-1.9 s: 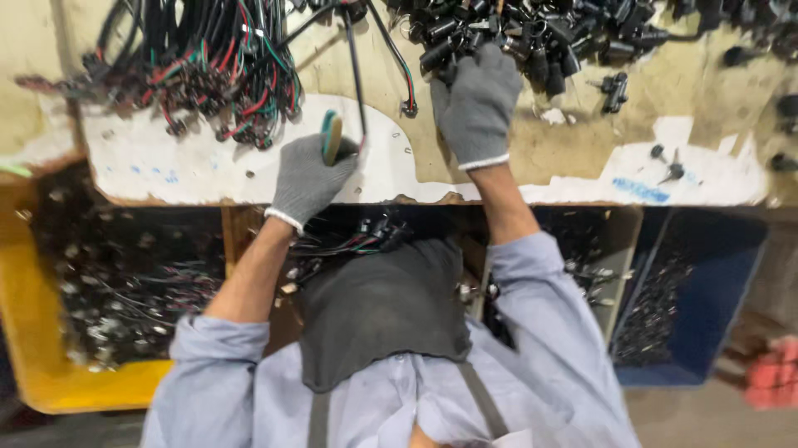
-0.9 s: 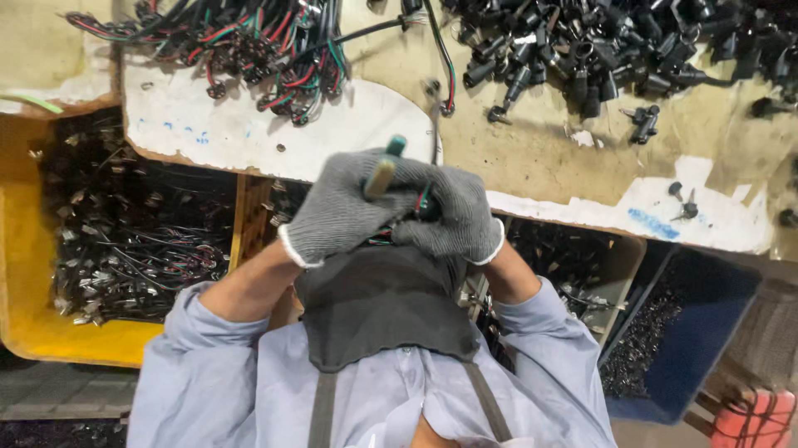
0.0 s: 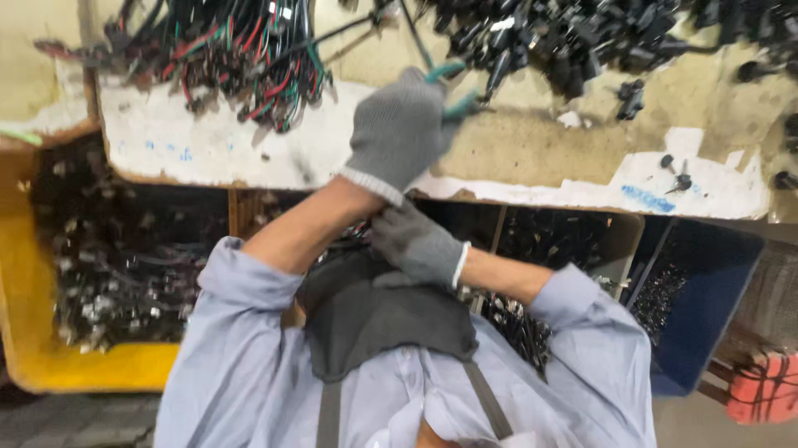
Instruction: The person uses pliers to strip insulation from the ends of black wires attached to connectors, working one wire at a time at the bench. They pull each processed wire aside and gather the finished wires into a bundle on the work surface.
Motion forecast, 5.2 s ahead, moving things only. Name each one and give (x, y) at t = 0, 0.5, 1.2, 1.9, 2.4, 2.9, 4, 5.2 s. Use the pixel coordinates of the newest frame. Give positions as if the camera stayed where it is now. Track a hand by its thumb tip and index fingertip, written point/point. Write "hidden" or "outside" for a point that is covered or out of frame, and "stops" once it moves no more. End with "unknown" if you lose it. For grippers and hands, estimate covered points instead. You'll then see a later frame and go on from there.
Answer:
teal-handled pliers: (454, 90) (337, 120) (319, 138) (241, 183) (362, 168) (283, 23) hidden (313, 149)
black wire harness: (418, 40) (370, 61) (383, 98) (406, 140) (264, 196) hidden hidden hidden
black key switch: hidden hidden (417, 190) (405, 214) hidden hidden hidden hidden
left hand: (469, 115)/(431, 107) (360, 145)/(340, 133) (366, 169)/(368, 136) (343, 216)/(340, 177) (384, 210)/(382, 174) (273, 53)/(258, 47) unknown
right hand: (368, 274)/(371, 235) (447, 58)/(444, 45) (386, 204)/(407, 181) (382, 228)/(393, 209) (384, 278)/(375, 231) outside (487, 63)/(490, 60) (446, 159)/(465, 141)

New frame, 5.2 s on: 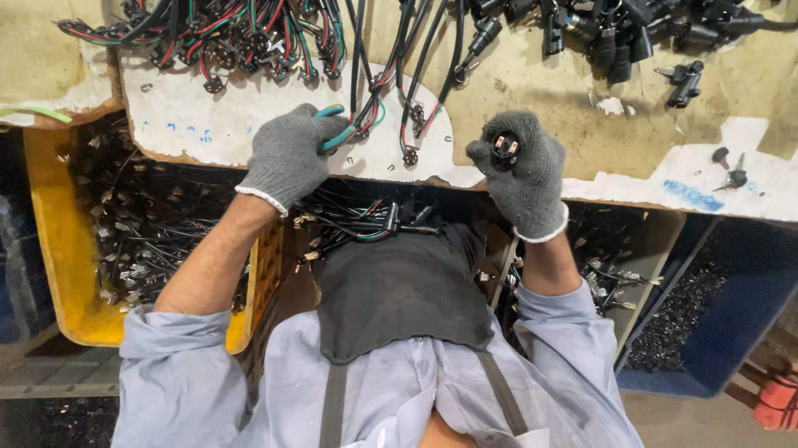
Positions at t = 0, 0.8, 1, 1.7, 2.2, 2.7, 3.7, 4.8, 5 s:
teal-handled pliers: (333, 128) (395, 176) (235, 201) (327, 142) (311, 268) (297, 209) (501, 294) (534, 218) (515, 218)
bundle of wired key switches: (368, 221) (368, 221) (368, 221) (368, 221) (346, 221) (340, 220) (587, 313) (619, 314) (626, 309)
black wire harness: (391, 65) (433, 125) (429, 142) (412, 118) stops
black key switch: (504, 148) (444, 202) (435, 221) (480, 140) (510, 84) stops
left hand: (332, 143)/(348, 128) (407, 193)/(421, 161) (372, 236)/(380, 221) (343, 143)/(337, 137) (334, 269)/(320, 290) (313, 193)/(325, 187) (517, 378)/(525, 317) (548, 240)/(531, 245) (530, 240)/(523, 240)
right hand: (470, 145)/(491, 127) (411, 234)/(424, 182) (404, 238)/(426, 205) (501, 95)/(502, 91) (377, 244)/(394, 202) (360, 256)/(373, 219) (455, 341)/(467, 289) (570, 324)/(605, 315) (571, 320)/(608, 310)

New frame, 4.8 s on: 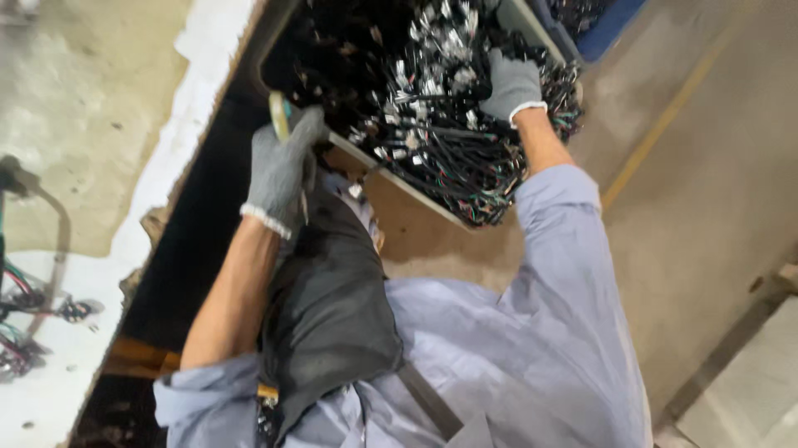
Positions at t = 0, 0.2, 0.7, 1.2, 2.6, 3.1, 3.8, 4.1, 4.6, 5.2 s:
teal-handled pliers: (283, 122) (266, 156) (165, 317) (51, 439) (121, 266) (85, 317) (107, 296) (122, 279) (117, 273) (54, 378)
bundle of wired key switches: (455, 75) (448, 65) (431, 75) (370, 112) stops
black key switch: hidden hidden hidden hidden hidden hidden (161, 290) (159, 319) (174, 345) (148, 324)
left hand: (319, 119)/(326, 133) (300, 152)/(309, 148) (212, 310)/(210, 290) (69, 405)/(58, 402) (134, 258)/(118, 263) (97, 306)/(78, 305) (120, 283)/(103, 278) (142, 287)/(117, 261) (135, 294)/(114, 255) (109, 369)/(53, 346)
right hand: (471, 106)/(485, 54) (465, 104)/(481, 47) (470, 104)/(495, 34) (463, 85)/(474, 63) (226, 290)/(232, 275) outside (150, 304)/(148, 293) (165, 340)/(146, 320) (158, 364)/(154, 343) (183, 366)/(102, 322)

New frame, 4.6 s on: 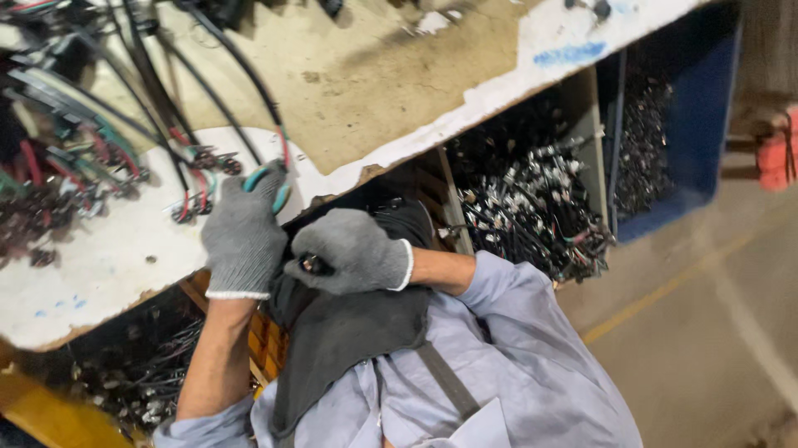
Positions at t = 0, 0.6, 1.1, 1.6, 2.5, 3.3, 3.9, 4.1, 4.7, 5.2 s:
teal-handled pliers: (269, 187) (259, 235) (229, 341) (415, 409) (295, 174) (288, 181) (273, 237) (224, 290) (315, 321) (202, 202)
black wire harness: (212, 100) (256, 167) (288, 201) (266, 275) hidden hidden hidden hidden hidden hidden
black wire harness: (249, 75) (249, 75) (249, 75) (249, 75) (247, 91) (234, 96) (219, 187) (227, 191) (181, 322) hidden
black wire harness: hidden hidden hidden hidden (150, 135) (150, 135) (150, 135) (150, 135) (150, 135) (162, 122)
black key switch: (313, 264) (328, 237) hidden hidden hidden hidden hidden hidden hidden hidden
black key switch: hidden hidden hidden hidden outside (357, 197) (328, 228) (341, 211) hidden hidden
left hand: (268, 209)/(278, 174) (301, 252)/(288, 212) (318, 347)/(312, 322) (403, 373)/(411, 347) (297, 185)/(294, 170) (279, 199)/(287, 172) (301, 245)/(294, 213) (274, 281)/(252, 253) (340, 361)/(332, 316) (202, 215)/(207, 196)
right hand: (291, 271)/(303, 254) (321, 282)/(294, 216) (338, 291)/(321, 262) (341, 307)/(332, 285) (360, 2)/outside (330, 206)/(340, 194) (319, 269)/(302, 226) (320, 238)/(334, 208) (343, 309)/(311, 273) (245, 2)/outside

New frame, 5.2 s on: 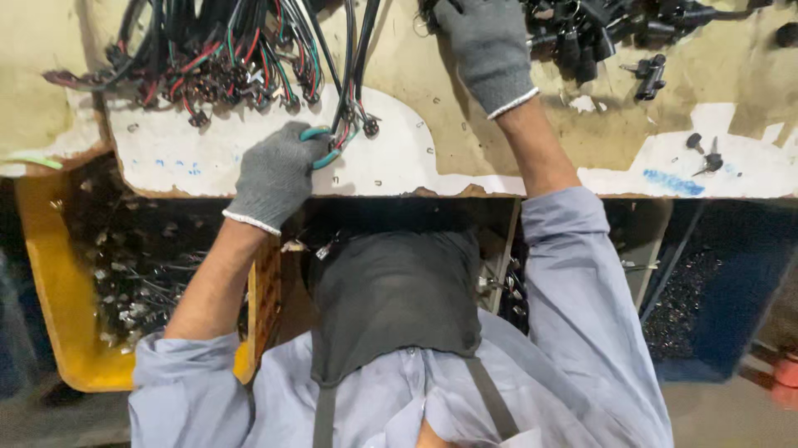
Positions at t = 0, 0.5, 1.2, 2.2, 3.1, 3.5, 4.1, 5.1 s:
teal-handled pliers: (322, 146) (276, 133) (388, 207) (339, 144) (370, 180) (356, 193) (434, 374) (355, 142)
black wire harness: (348, 68) (336, 75) (394, 135) hidden hidden hidden hidden hidden
black wire harness: (328, 60) (328, 60) (328, 60) (330, 75) (389, 135) (394, 147) (320, 237) hidden
black wire harness: hidden hidden (356, 58) (356, 58) (356, 58) (356, 58) (356, 58) (398, 86)
black key switch: (436, 12) (466, 124) (428, 219) hidden hidden hidden hidden hidden
black key switch: (530, 48) (530, 48) (530, 48) (530, 48) (530, 48) (530, 48) (530, 48) (562, 100)
left hand: (316, 156)/(328, 144) (318, 149)/(311, 123) (408, 219)/(418, 188) (342, 156)/(348, 140) (395, 202)/(400, 165) (386, 220)/(389, 185) (436, 331)/(445, 315) (346, 162)/(363, 144)
right hand: (454, 19)/(442, 5) (440, 109)/(463, 91) (402, 248)/(403, 199) (408, 195)/(414, 169) (413, 231)/(412, 179) (391, 235)/(414, 209) (391, 282)/(388, 251) (533, 98)/(552, 83)

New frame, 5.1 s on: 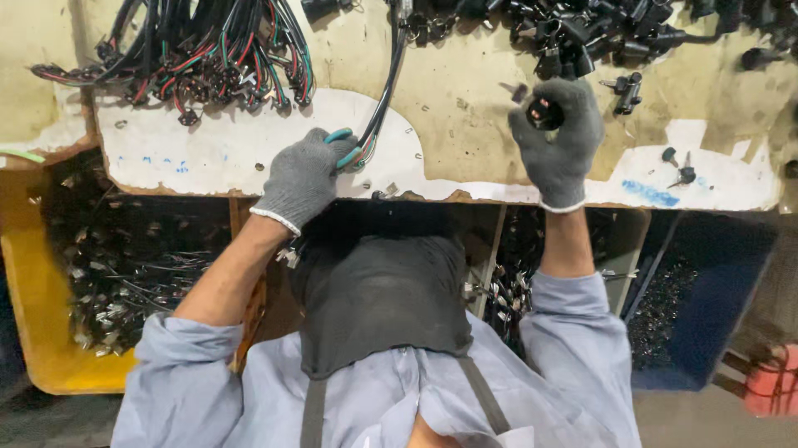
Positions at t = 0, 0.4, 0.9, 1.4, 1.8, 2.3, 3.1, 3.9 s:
teal-handled pliers: (345, 147) (317, 159) (233, 237) (440, 307) (340, 148) (343, 136) (297, 129) (243, 204)
black wire harness: (388, 93) (401, 135) (399, 168) (311, 253) (348, 237) hidden hidden hidden
black wire harness: (395, 81) (395, 81) (395, 81) (395, 81) (383, 77) (379, 76) (358, 98) (397, 152)
black key switch: (544, 112) (421, 204) (394, 234) hidden hidden hidden hidden hidden
black key switch: hidden hidden hidden hidden hidden hidden (575, 125) (409, 224)
left hand: (335, 166)/(353, 148) (360, 188)/(362, 161) (341, 255)/(353, 249) (433, 316)/(437, 295) (349, 157)/(351, 147) (340, 149)/(349, 137) (335, 152)/(340, 114) (358, 241)/(363, 224)
right hand: (517, 109)/(535, 96) (393, 213)/(412, 190) (378, 244)/(390, 219) (370, 277)/(367, 260) (387, 262)/(392, 256) (393, 268)/(400, 247) (532, 111)/(560, 109) (390, 243)/(405, 221)

